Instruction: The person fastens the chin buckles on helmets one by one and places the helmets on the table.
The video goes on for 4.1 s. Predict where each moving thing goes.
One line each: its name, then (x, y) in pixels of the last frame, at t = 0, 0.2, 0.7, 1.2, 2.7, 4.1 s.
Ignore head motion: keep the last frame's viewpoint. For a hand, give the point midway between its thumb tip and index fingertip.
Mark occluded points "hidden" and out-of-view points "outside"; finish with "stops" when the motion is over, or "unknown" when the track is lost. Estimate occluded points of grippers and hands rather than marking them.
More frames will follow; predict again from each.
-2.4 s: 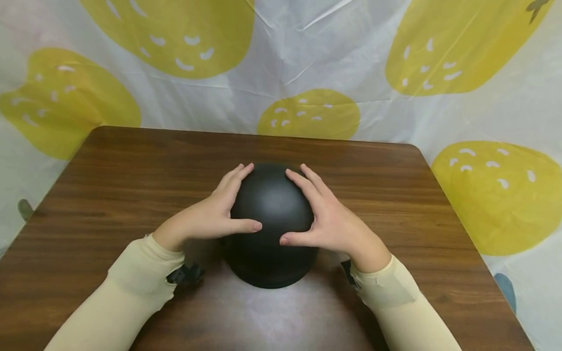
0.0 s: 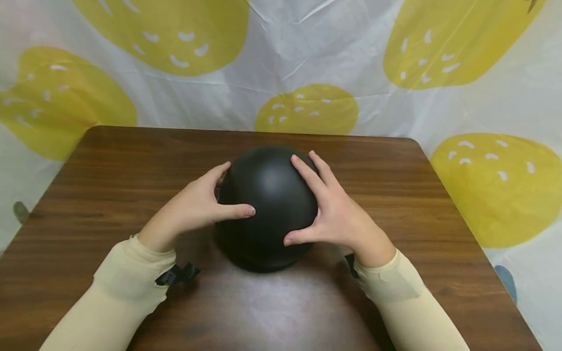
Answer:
black helmet with chin strap: (268, 208) (268, 206) (269, 202) (271, 198) (275, 193) (283, 195)
left hand: (247, 183) (250, 183) (251, 183) (255, 184) (267, 192) (275, 207)

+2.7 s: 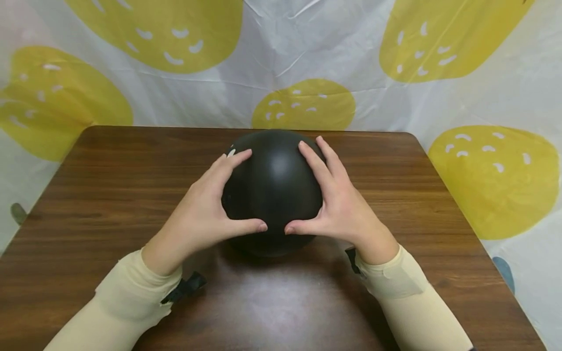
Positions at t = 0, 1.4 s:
left hand: (264, 188) (272, 203)

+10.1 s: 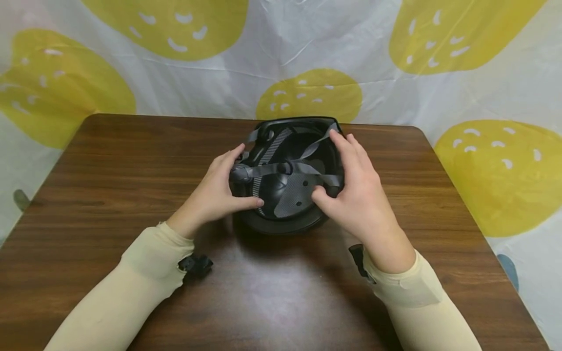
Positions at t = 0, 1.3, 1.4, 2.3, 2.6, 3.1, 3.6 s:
left hand: (258, 173) (254, 159) (254, 158) (246, 151) (250, 152) (254, 154) (245, 155)
right hand: (326, 161) (324, 169) (323, 169) (311, 171) (262, 215) (259, 215) (253, 232)

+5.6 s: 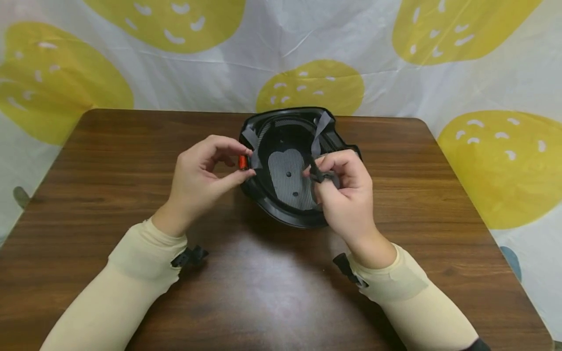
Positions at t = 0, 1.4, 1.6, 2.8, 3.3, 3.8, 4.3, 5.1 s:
left hand: (254, 163) (283, 186) (283, 184) (277, 177) (276, 181) stops
right hand: (322, 173) (299, 200) (297, 192) (292, 181) (289, 179) (290, 179) (289, 180) (286, 182)

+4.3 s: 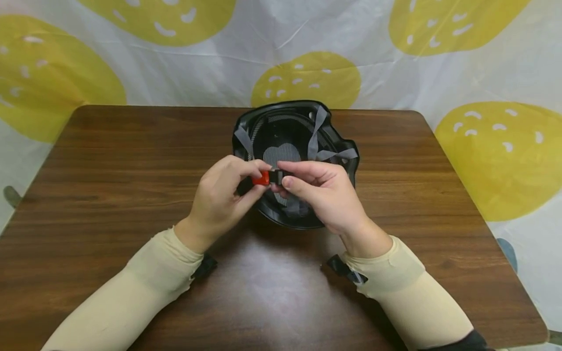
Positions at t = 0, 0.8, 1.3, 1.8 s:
left hand: (267, 177) (269, 177) (268, 165) (262, 162)
right hand: (283, 175) (280, 176) (286, 173) (296, 167)

